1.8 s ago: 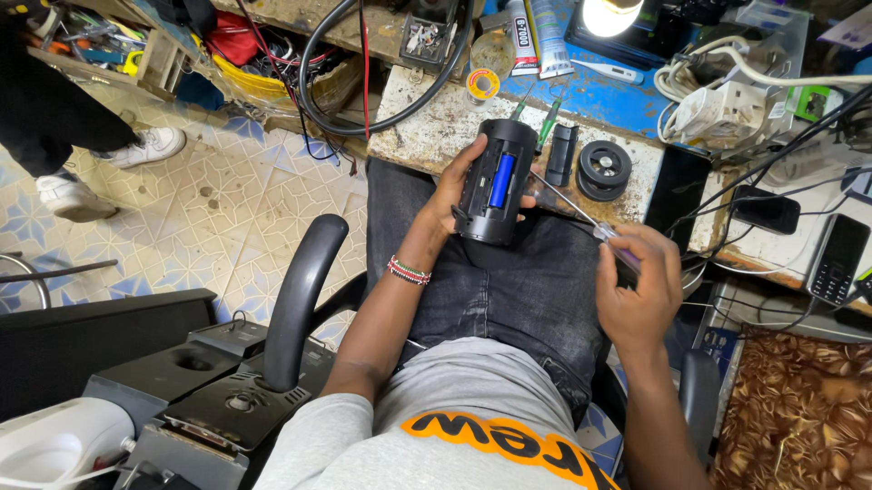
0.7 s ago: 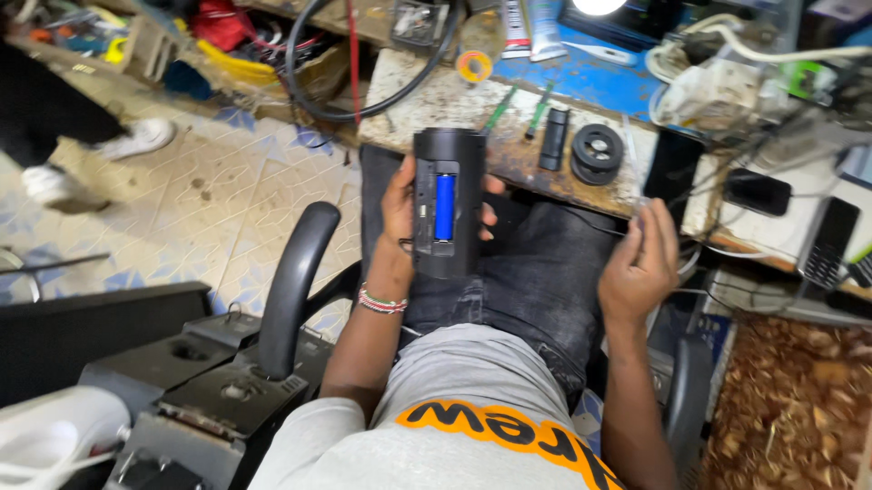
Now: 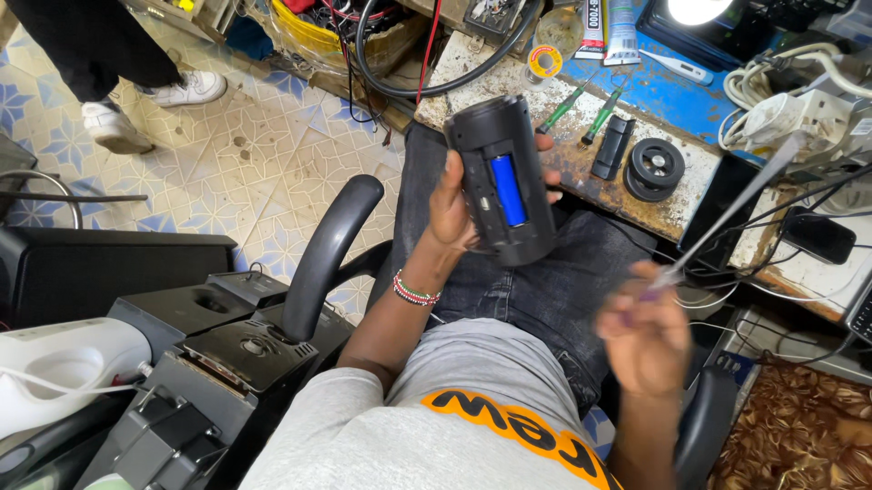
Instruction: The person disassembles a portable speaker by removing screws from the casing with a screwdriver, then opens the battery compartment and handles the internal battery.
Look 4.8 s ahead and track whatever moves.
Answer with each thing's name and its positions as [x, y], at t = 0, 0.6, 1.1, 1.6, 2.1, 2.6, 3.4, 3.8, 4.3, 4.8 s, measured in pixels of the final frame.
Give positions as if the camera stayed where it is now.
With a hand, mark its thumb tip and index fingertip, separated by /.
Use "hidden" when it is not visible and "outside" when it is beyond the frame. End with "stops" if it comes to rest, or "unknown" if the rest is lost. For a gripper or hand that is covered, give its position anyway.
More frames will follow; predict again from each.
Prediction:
black cylindrical speaker: [501, 181] [589, 251] [567, 286] [564, 288] [566, 290] [537, 229] [513, 230] [512, 242] [506, 249] [505, 249]
long purple-handled screwdriver: [702, 245] [738, 270] [697, 248] [701, 263] [705, 260] [678, 261] [615, 299] [602, 306] [593, 298] [584, 296]
left hand: [450, 155]/[532, 130] [476, 184]/[583, 211] [580, 238]/[605, 250] [580, 228]/[614, 271] [571, 241]/[611, 266] [554, 219]/[560, 188] [541, 241]/[544, 192] [546, 258]/[534, 206] [541, 260]/[523, 208] [540, 260]/[523, 208]
right hand: [636, 308]/[638, 263] [654, 294]/[637, 235] [627, 285]/[633, 223] [635, 300]/[634, 238] [643, 299]/[629, 230] [664, 294]/[699, 279] [630, 334]/[639, 309] [617, 337]/[611, 312] [618, 312]/[584, 322] [608, 325]/[590, 317]

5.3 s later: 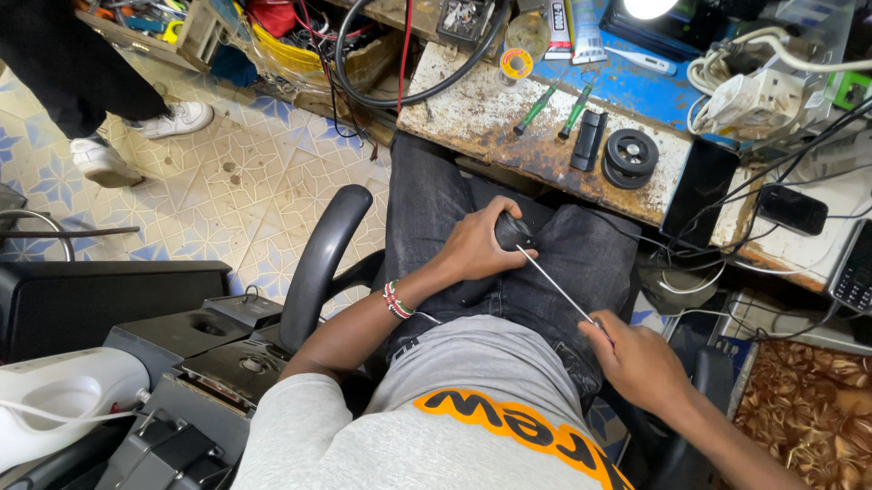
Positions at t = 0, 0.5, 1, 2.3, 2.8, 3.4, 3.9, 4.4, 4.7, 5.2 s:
black cylindrical speaker: [496, 250] [498, 253] [502, 250] [483, 256] [478, 254] [482, 257] [481, 257] [492, 253] [497, 261] [493, 265]
long purple-handled screwdriver: [572, 302] [576, 310] [581, 301] [667, 149] [660, 159] stops
small green screwdriver: [537, 108] [537, 108] [537, 108] [537, 108] [548, 89] [620, 205] [651, 267] [575, 240] [566, 254] [558, 267]
left hand: [532, 255]/[514, 219] [534, 258]/[516, 222] [541, 256]/[521, 216] [509, 231]/[500, 203] [507, 230]/[499, 206] [513, 234]/[505, 208] [508, 235]/[503, 213] [518, 243]/[506, 196] [524, 249]/[530, 199] [516, 256]/[528, 202]
right hand: [585, 332]/[595, 333] [599, 324]/[577, 347] [609, 338]/[597, 314] [658, 189]/[664, 156] [504, 117]/[525, 105] [669, 229]/[665, 213] [704, 297]/[701, 282] [602, 262]/[612, 259] [597, 273]/[593, 264] [584, 282]/[579, 270]

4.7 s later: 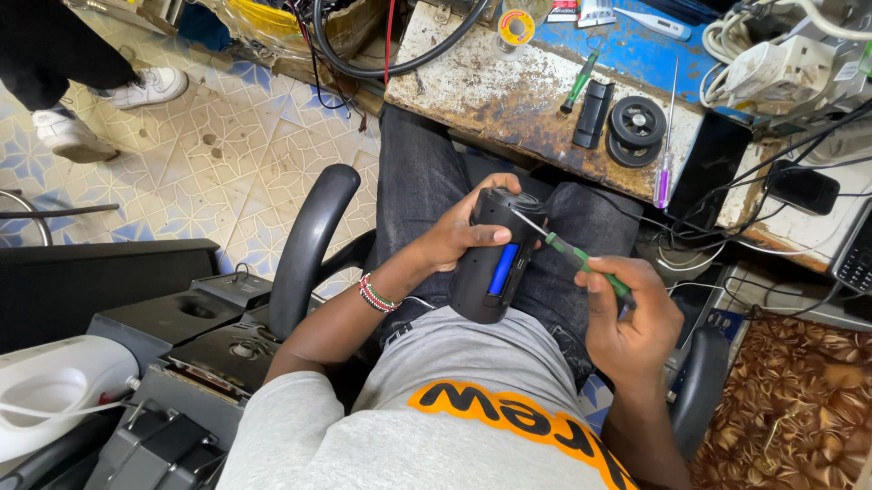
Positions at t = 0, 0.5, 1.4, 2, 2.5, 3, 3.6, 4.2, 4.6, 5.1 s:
black cylindrical speaker: [495, 255] [491, 259] [483, 255] [485, 256] [494, 259] [489, 261] [485, 263] stops
small green screwdriver: [570, 252] [562, 267] [553, 255] [556, 255] [557, 262] [550, 249] [543, 249] [549, 254] stops
left hand: [524, 244]/[531, 187] [515, 251]/[529, 191] [521, 246]/[507, 196] [520, 247]/[506, 199] [538, 254]/[517, 205] [535, 252]/[506, 205] [529, 254]/[500, 209] [527, 247]/[497, 206] stops
right hand: [602, 269]/[598, 259] [588, 280]/[583, 267] [564, 258]/[568, 279] [559, 254]/[562, 262] [578, 265]/[544, 276] [557, 248]/[545, 269] [549, 261]/[544, 237] [573, 246]/[553, 232] [556, 250]/[547, 270] [536, 257]/[544, 242]

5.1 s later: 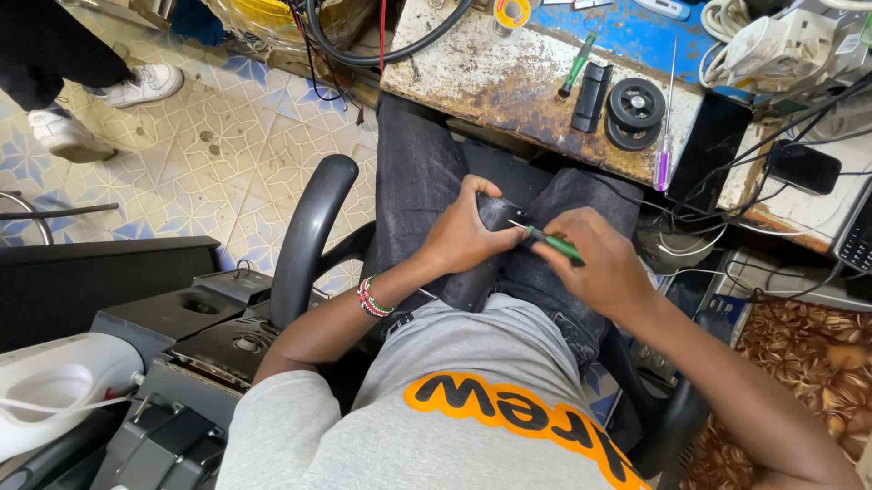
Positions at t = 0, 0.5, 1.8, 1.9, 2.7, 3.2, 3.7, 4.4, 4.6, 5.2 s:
left hand: [525, 234]/[493, 194] [524, 232]/[493, 192] [524, 228]/[491, 188] [522, 227]/[489, 187] [523, 227]/[489, 187] [523, 223]/[495, 184] [483, 197]/[490, 192] [478, 205]/[489, 196] stops
right hand: [537, 243]/[545, 227] [545, 239]/[555, 237] [572, 233]/[584, 221] [562, 241]/[576, 235] [570, 238]/[574, 228] [593, 234]/[573, 226] [571, 239]/[558, 232] [568, 242]/[568, 229] [559, 246]/[562, 231] [560, 243]/[562, 233]

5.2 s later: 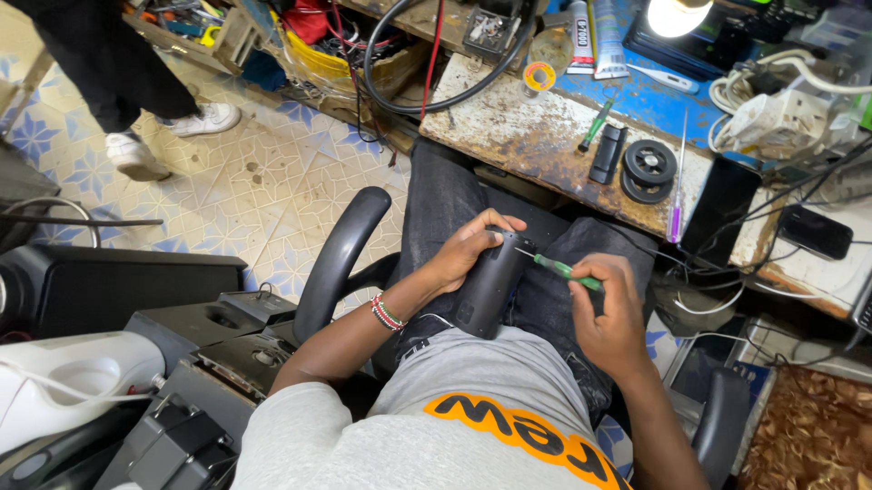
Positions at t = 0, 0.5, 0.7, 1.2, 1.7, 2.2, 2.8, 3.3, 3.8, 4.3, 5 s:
black cylindrical speaker: [492, 283] [492, 282] [491, 283] [491, 281] [491, 281] [491, 282] [491, 281] [496, 282] [524, 250] [538, 264] [540, 266]
small green screwdriver: [560, 268] [559, 270] [558, 269] [558, 268] [564, 271] [563, 271] [564, 270] [578, 255] [624, 243] [592, 248] [588, 245]
left hand: [501, 238]/[512, 233] [500, 240]/[511, 233] [498, 240]/[510, 234] [498, 238]/[510, 234] [495, 235]/[510, 231] [494, 236]/[510, 230] [495, 235]/[510, 231] [517, 271]/[513, 231] [556, 249]/[543, 191] [557, 256]/[544, 212] [557, 263]/[548, 222]
right hand: [576, 278]/[578, 268] [580, 273]/[579, 264] [577, 277]/[580, 266] [571, 273]/[580, 261] [576, 280]/[579, 272] [577, 279]/[576, 273] [579, 279]/[579, 270] [598, 271]/[591, 251] [596, 222]/[575, 204] [560, 242]/[550, 244] [556, 223]/[544, 224]

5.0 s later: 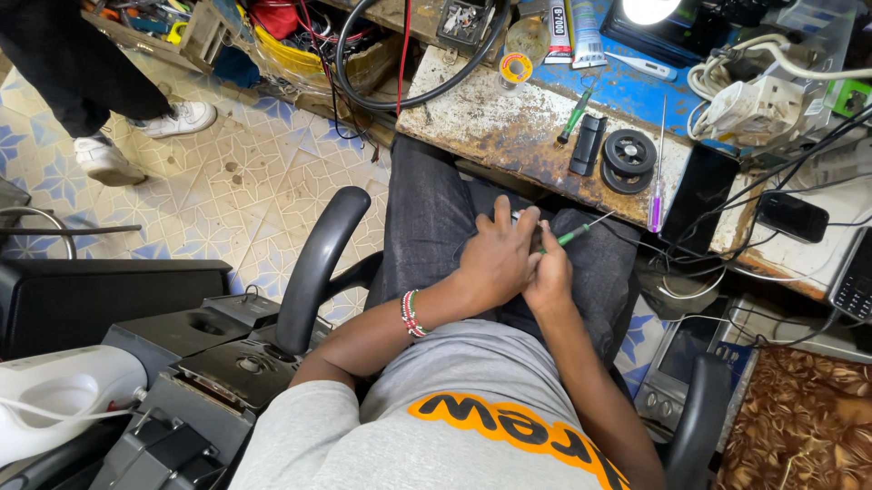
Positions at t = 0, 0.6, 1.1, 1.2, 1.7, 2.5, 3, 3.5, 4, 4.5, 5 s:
black cylindrical speaker: [525, 259] [525, 256] [482, 274] stops
small green screwdriver: [572, 234] [575, 235] [573, 257] [559, 274] [550, 273] [549, 269] [551, 269] [544, 266] [546, 264] [543, 264] [553, 265]
left hand: [540, 255]/[530, 214] [533, 256]/[528, 219] [491, 250]/[492, 221] [492, 251]/[494, 220] [501, 259]/[503, 229] [497, 256]/[501, 229] stops
right hand: [540, 213]/[528, 214] [548, 229]/[535, 220] [595, 283]/[594, 269] [583, 288]/[581, 274] [565, 279]/[561, 267] [568, 276]/[565, 262] [573, 277]/[567, 266] [575, 273]/[561, 259] [563, 271]/[559, 261] [567, 268]/[559, 259] [575, 277]/[570, 267]

